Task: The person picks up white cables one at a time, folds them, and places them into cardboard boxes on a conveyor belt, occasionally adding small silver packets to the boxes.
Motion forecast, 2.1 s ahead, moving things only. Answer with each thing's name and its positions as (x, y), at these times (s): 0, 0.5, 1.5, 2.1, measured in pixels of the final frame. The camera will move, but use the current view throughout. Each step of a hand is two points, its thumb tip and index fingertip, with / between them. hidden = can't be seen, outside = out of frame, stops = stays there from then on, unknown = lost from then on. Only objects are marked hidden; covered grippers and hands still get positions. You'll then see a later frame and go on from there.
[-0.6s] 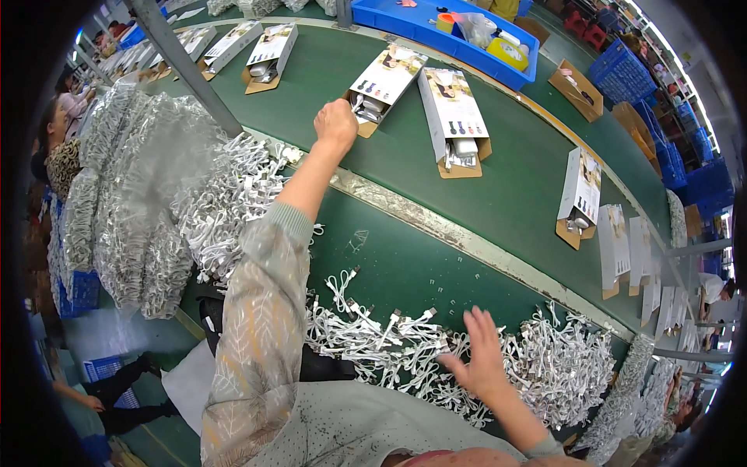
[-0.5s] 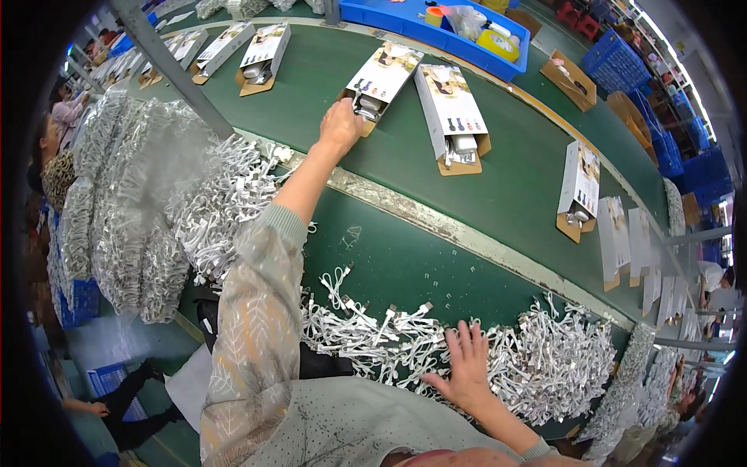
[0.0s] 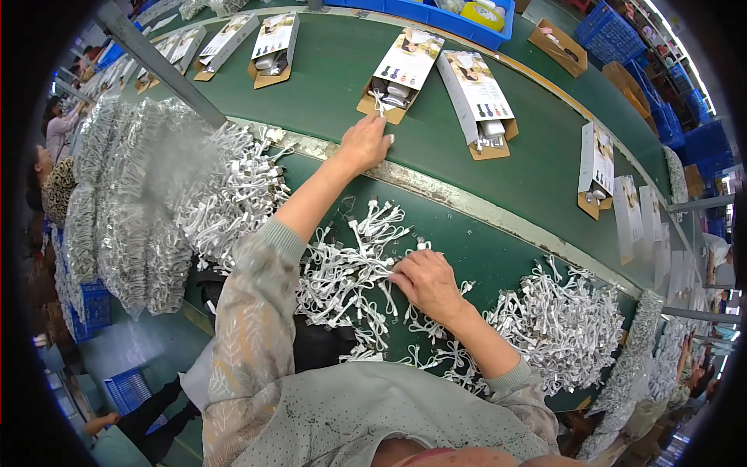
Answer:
folded white cable: (379, 103) (430, 113) stops
folded white cable: (376, 217) (384, 214) (375, 113) (426, 96)
folded white cable: (418, 249) (420, 221) (455, 199) hidden
left hand: (387, 140)/(383, 120) (375, 222)/(375, 200) (381, 123)/(374, 138) (355, 193)/(360, 182)
right hand: (394, 281)/(401, 274) (432, 230)/(435, 228) (454, 197)/(460, 204) (452, 193)/(459, 201)

